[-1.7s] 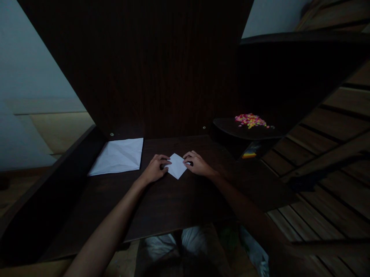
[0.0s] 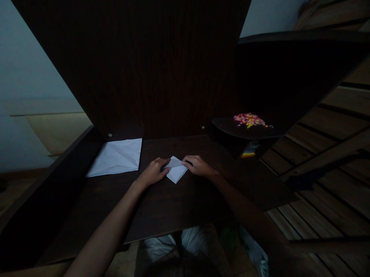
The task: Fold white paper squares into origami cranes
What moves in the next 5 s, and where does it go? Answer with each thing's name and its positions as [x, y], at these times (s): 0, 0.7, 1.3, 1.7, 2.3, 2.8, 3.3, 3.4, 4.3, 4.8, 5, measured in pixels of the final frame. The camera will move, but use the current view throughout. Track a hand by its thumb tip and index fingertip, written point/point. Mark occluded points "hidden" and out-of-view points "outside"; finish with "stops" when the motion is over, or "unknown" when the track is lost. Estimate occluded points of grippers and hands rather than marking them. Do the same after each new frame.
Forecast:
folded white origami paper: [176, 169] [176, 172] [177, 173] [178, 172] [180, 172] [183, 171] [186, 170] [185, 170] [180, 173] [179, 161] [178, 160]
left hand: [170, 169]/[172, 161] [166, 169]/[172, 156] [168, 170]/[171, 159] [168, 169]/[171, 158] [170, 170]/[172, 157] [177, 169]/[175, 159] [178, 173]/[177, 159] [178, 173]/[177, 159] [185, 179]/[181, 162] [172, 167]/[175, 167] [173, 168]/[171, 169]
right hand: [182, 164]/[181, 165] [181, 169]/[175, 163] [182, 167]/[179, 164] [184, 167]/[182, 166] [185, 165]/[183, 164] [187, 164]/[184, 162] [191, 163]/[186, 158] [190, 164]/[186, 159] [186, 163]/[189, 168] [185, 157]/[190, 144] [184, 159]/[184, 148]

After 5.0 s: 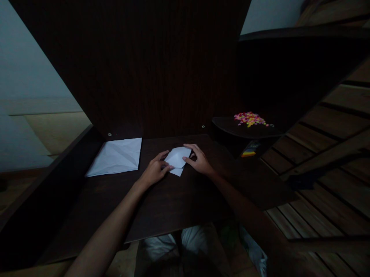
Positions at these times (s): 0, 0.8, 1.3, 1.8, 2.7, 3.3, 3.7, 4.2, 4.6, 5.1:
folded white origami paper: [178, 160] [175, 161] [174, 162] [173, 165] [171, 163] [171, 163] [171, 162] [169, 161] [169, 161] [175, 156]
left hand: [172, 168]/[171, 169] [164, 162]/[166, 164] [163, 163]/[164, 159] [169, 168]/[174, 162] [174, 171]/[175, 160] [174, 171]/[173, 161] [174, 171]/[175, 161] [174, 170]/[173, 165] [176, 170]/[172, 164] [168, 164]/[172, 157]
right hand: [184, 159]/[184, 147] [185, 159]/[187, 160] [185, 160]/[182, 152] [182, 164]/[178, 164] [175, 171]/[173, 159] [175, 170]/[173, 159] [176, 171]/[172, 159] [178, 171]/[174, 158] [182, 162]/[178, 161] [184, 157]/[189, 141]

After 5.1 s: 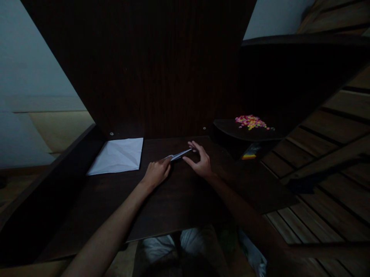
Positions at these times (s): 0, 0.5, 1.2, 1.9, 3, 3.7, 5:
folded white origami paper: [176, 156] [175, 160] [174, 167] [171, 167] [175, 165] [177, 172] [184, 170]
left hand: [169, 164]/[173, 157] [173, 160]/[174, 159] [173, 159]/[172, 160] [169, 159]/[168, 153] [167, 169]/[172, 161] [171, 169]/[174, 159] [178, 167]/[177, 161]
right hand: [186, 158]/[191, 143] [182, 160]/[182, 155] [183, 163]/[181, 156] [185, 169]/[179, 162] [185, 166]/[182, 164] [181, 169]/[178, 166] [186, 163]/[183, 163]

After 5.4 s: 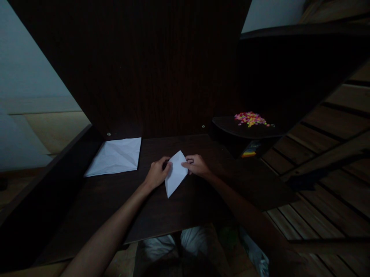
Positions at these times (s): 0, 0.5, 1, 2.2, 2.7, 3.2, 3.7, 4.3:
folded white origami paper: [176, 173] [176, 174] [178, 176] [178, 165] [174, 166] stops
left hand: [171, 163]/[173, 161] [172, 169]/[177, 163] [173, 171]/[179, 165] [177, 173]/[175, 172] [175, 170]/[176, 164] [174, 169]/[177, 162] stops
right hand: [182, 165]/[182, 166] [180, 161]/[183, 167] [183, 161]/[181, 159] [186, 158]/[187, 158] [188, 160]/[187, 160] [184, 162]/[182, 162] [186, 165]/[180, 162] [188, 163]/[185, 164]

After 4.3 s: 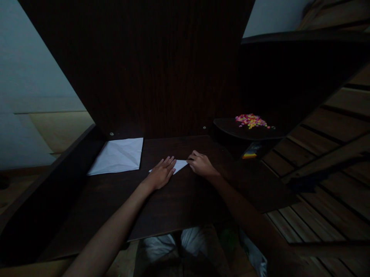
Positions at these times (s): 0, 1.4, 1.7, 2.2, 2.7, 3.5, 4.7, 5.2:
folded white origami paper: [175, 166] [177, 164] [177, 167] [176, 165] [177, 168] [181, 173] [177, 160] [177, 160]
left hand: [174, 170]/[177, 161] [173, 165]/[175, 163] [174, 169]/[177, 164] [176, 178]/[175, 159] [178, 185]/[177, 161] [182, 185]/[182, 164] [164, 164]/[165, 162] [161, 162]/[160, 164]
right hand: [189, 163]/[186, 165] [182, 165]/[180, 156] [182, 163]/[179, 159] [178, 181]/[179, 157] [180, 164]/[178, 155] [181, 164]/[179, 156] [191, 158]/[190, 157] [190, 159]/[190, 158]

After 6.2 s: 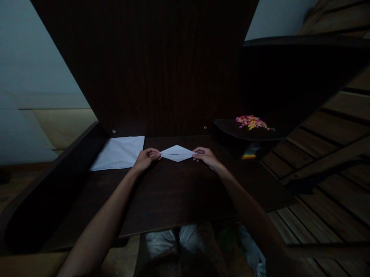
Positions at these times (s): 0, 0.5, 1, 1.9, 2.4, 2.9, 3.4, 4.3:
folded white origami paper: [177, 153] [179, 151] [177, 150] [176, 156] [175, 159] [174, 159] [176, 160] [178, 168]
left hand: [162, 155]/[159, 154] [163, 155]/[161, 151] [162, 153]/[160, 152] [160, 158]/[160, 157] [175, 169]/[177, 161] [178, 171]/[180, 160] [180, 171]/[179, 162] [176, 166]/[177, 158]
right hand: [191, 156]/[193, 154] [193, 152]/[193, 150] [196, 147]/[195, 149] [191, 154]/[192, 154] [190, 157]/[187, 156] [181, 164]/[178, 158] [181, 164]/[179, 160] [180, 165]/[177, 161]

